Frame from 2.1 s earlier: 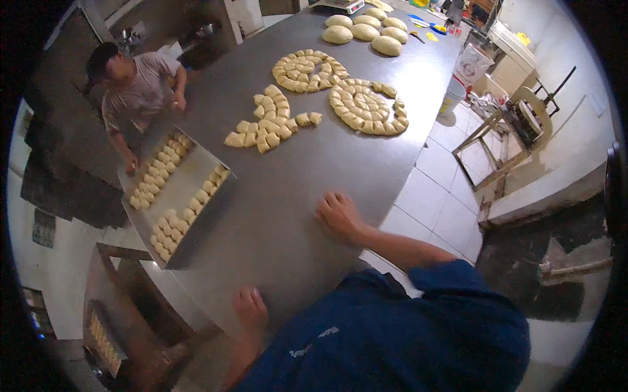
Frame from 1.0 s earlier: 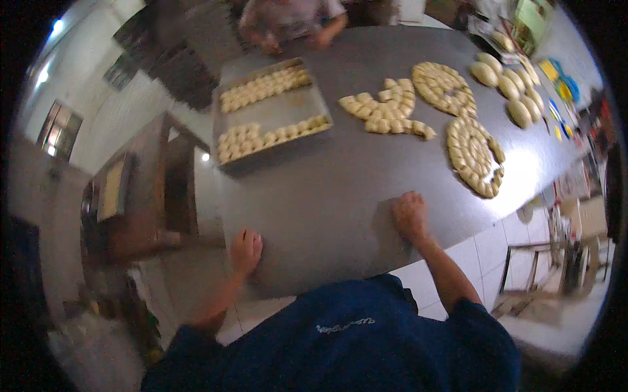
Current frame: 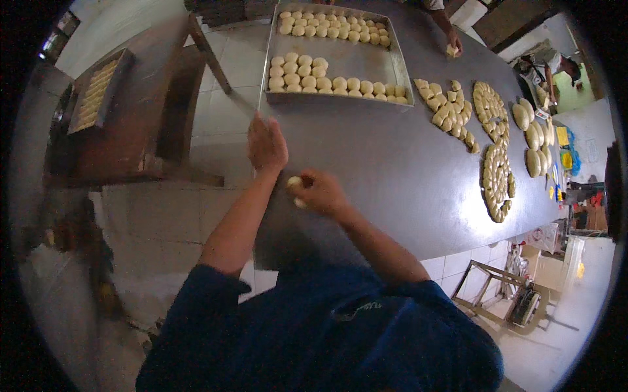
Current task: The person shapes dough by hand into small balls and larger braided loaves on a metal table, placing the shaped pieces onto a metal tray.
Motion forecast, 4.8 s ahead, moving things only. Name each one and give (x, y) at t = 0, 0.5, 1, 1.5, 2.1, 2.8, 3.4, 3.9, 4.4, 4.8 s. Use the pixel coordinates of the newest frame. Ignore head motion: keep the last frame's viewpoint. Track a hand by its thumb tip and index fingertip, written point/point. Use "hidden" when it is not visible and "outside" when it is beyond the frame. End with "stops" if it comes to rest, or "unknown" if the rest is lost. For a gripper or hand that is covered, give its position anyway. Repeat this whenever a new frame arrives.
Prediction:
small dough ball: (294, 183) (333, 65) hidden hidden hidden hidden hidden hidden hidden hidden
small dough ball: (300, 202) (335, 78) hidden hidden hidden hidden hidden hidden hidden hidden
small dough piece: (469, 140) (469, 140) (469, 140) (411, 148) hidden hidden hidden (293, 186) (333, 93) hidden
small dough piece: (474, 148) (474, 148) (474, 148) hidden hidden hidden hidden (449, 211) (332, 115) hidden
left hand: (274, 119)/(256, 112) (296, 128)/(267, 110) (280, 126)/(252, 110) (356, 160)/(352, 136) (328, 204)/(323, 194) (320, 166)/(314, 166) (298, 147)/(292, 147) (255, 160)/(248, 141) (289, 129)/(261, 115) (293, 131)/(266, 113)
right hand: (296, 186)/(299, 175) (324, 69)/(337, 64) (464, 156)/(481, 154) (406, 168)/(407, 165) (384, 205)/(389, 204) (414, 183)/(425, 171) (438, 175)/(442, 175) (445, 201)/(449, 198) (332, 101)/(339, 102) (346, 58)/(360, 57)

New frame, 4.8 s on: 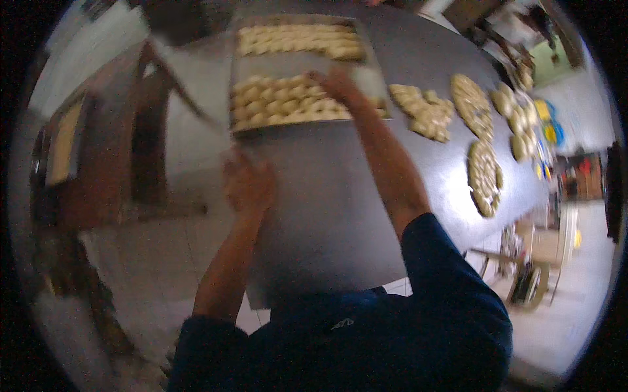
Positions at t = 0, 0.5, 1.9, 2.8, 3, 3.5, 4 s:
small dough piece: hidden (409, 121) hidden hidden (265, 214) (271, 211) (278, 208)
small dough piece: hidden (422, 120) (408, 231) hidden hidden hidden (400, 197)
left hand: (264, 164)/(233, 150) (243, 165)/(216, 152) (275, 234)/(268, 228) (285, 193)/(278, 190) (269, 191)/(260, 189) (289, 195)/(283, 195) (236, 186)/(230, 168)
right hand: (309, 74)/(324, 69) (413, 129)/(418, 118) (402, 223)/(409, 218) (414, 186)/(419, 186) (420, 186)/(424, 184) (409, 190)/(411, 191) (395, 191)/(395, 189)

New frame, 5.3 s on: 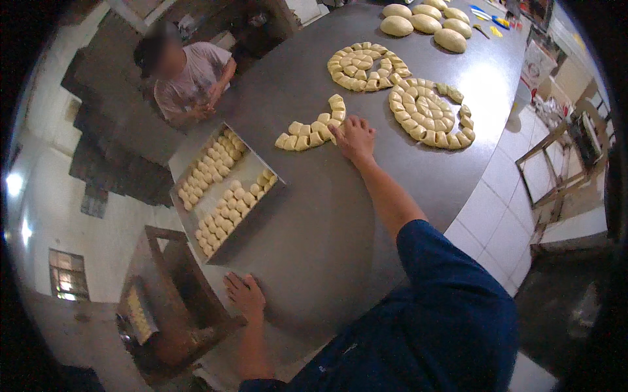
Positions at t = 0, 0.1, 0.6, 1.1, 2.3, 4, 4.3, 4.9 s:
small dough piece: (335, 137) (332, 149) (267, 283) hidden hidden hidden hidden hidden
small dough piece: hidden hidden (350, 204) hidden (363, 187) hidden hidden hidden
small dough piece: (301, 143) (301, 143) (301, 143) (301, 143) (301, 143) (301, 143) (301, 143) (293, 216)
small dough piece: (315, 139) (315, 139) (315, 139) (315, 139) (315, 139) (315, 139) (312, 139) (342, 167)
left hand: (247, 277)/(228, 274) (247, 278)/(228, 276) (260, 264)/(267, 274) (293, 300)/(288, 296) (253, 279)/(251, 281) (249, 265)/(229, 263) stops
right hand: (334, 134)/(346, 123) (332, 152)/(341, 140) (338, 223)/(338, 214) (358, 256)/(359, 248) (357, 191)/(361, 182) (308, 166)/(311, 151) (315, 146)/(309, 136) (303, 151)/(308, 144)

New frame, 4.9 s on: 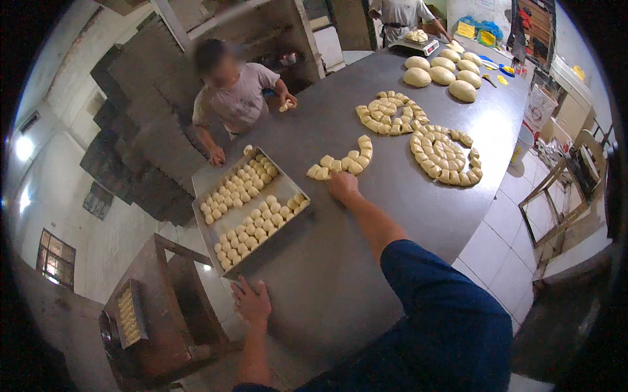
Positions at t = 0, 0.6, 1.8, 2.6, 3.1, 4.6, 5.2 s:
small dough piece: (315, 240) (301, 306) (289, 332) (286, 316) (284, 307) hidden hidden
small dough piece: (366, 199) (395, 231) hidden hidden hidden hidden hidden
small dough piece: hidden (310, 173) (310, 173) (310, 173) (310, 173) (334, 224) (304, 308)
small dough piece: hidden (319, 174) (319, 174) (319, 174) (319, 174) (348, 225) (384, 259)
left hand: (261, 282)/(239, 277) (298, 301)/(299, 305) (279, 313)/(274, 312) (279, 290)/(276, 292) (272, 294)/(260, 290) (280, 276)/(266, 272) (307, 321)/(299, 315)
right hand: (329, 183)/(334, 177) (382, 246)/(386, 240) (390, 228)/(395, 219) (393, 210)/(398, 207) (405, 230)/(408, 226) (337, 233)/(333, 227) (381, 252)/(384, 240)

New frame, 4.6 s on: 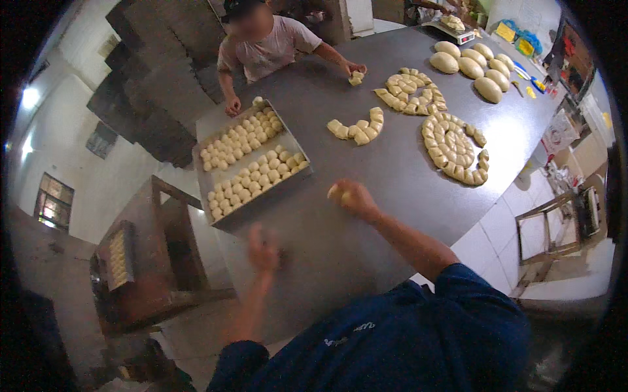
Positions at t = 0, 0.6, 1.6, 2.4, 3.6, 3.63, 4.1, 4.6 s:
small dough piece: (334, 192) (289, 270) hidden hidden hidden hidden hidden hidden
small dough piece: (346, 197) (375, 238) hidden hidden (285, 139) (285, 139) hidden hidden
small dough piece: (334, 125) (334, 125) (334, 125) (334, 125) (334, 125) (334, 125) (336, 127) (323, 159)
left hand: (271, 236)/(258, 228) (289, 283)/(283, 276) (263, 272)/(261, 270) (270, 247)/(267, 246) (260, 237)/(237, 229) (261, 237)/(238, 229) (259, 239)/(236, 230) (253, 241)/(233, 232)
right hand: (334, 202)/(332, 195) (374, 229)/(380, 219) (390, 201)/(399, 194) (387, 191)/(391, 190) (290, 138)/(296, 132) (294, 137)/(300, 132) (328, 141)/(337, 120) (329, 165)/(332, 160)

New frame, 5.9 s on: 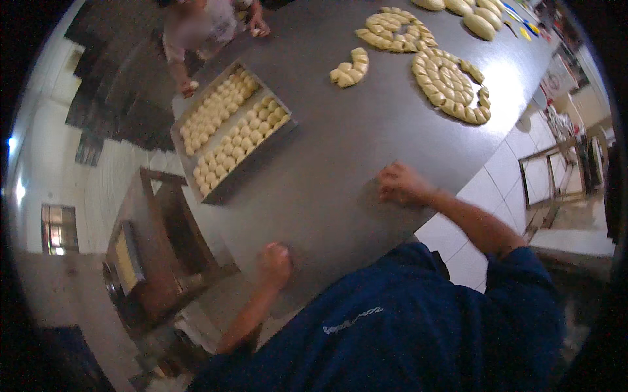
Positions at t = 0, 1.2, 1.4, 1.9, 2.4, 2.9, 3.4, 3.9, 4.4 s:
small dough piece: hidden hidden (275, 217) (257, 200) hidden hidden hidden hidden hidden
small dough piece: hidden hidden (386, 154) (259, 212) hidden hidden hidden hidden hidden
small dough piece: (344, 80) (344, 80) (344, 80) (346, 81) (347, 81) (348, 81) (347, 148) hidden hidden
small dough piece: (355, 75) (355, 75) (355, 75) (357, 75) (358, 75) (359, 75) (360, 151) (394, 170) (405, 179)
left hand: (287, 242)/(285, 241) (269, 211)/(266, 208) (272, 208)/(257, 200) (250, 213)/(231, 215) (251, 212)/(227, 215) (246, 216)/(223, 217) (243, 213)/(222, 214) (273, 244)/(268, 247) (259, 238)/(253, 236)
right hand: (377, 186)/(378, 175) (383, 143)/(385, 140) (382, 148)/(382, 143) (246, 207)/(252, 197) (195, 135)/(207, 131) (354, 93)/(358, 75) (354, 143)/(354, 140) (379, 190)/(385, 183) (391, 178)/(399, 171)

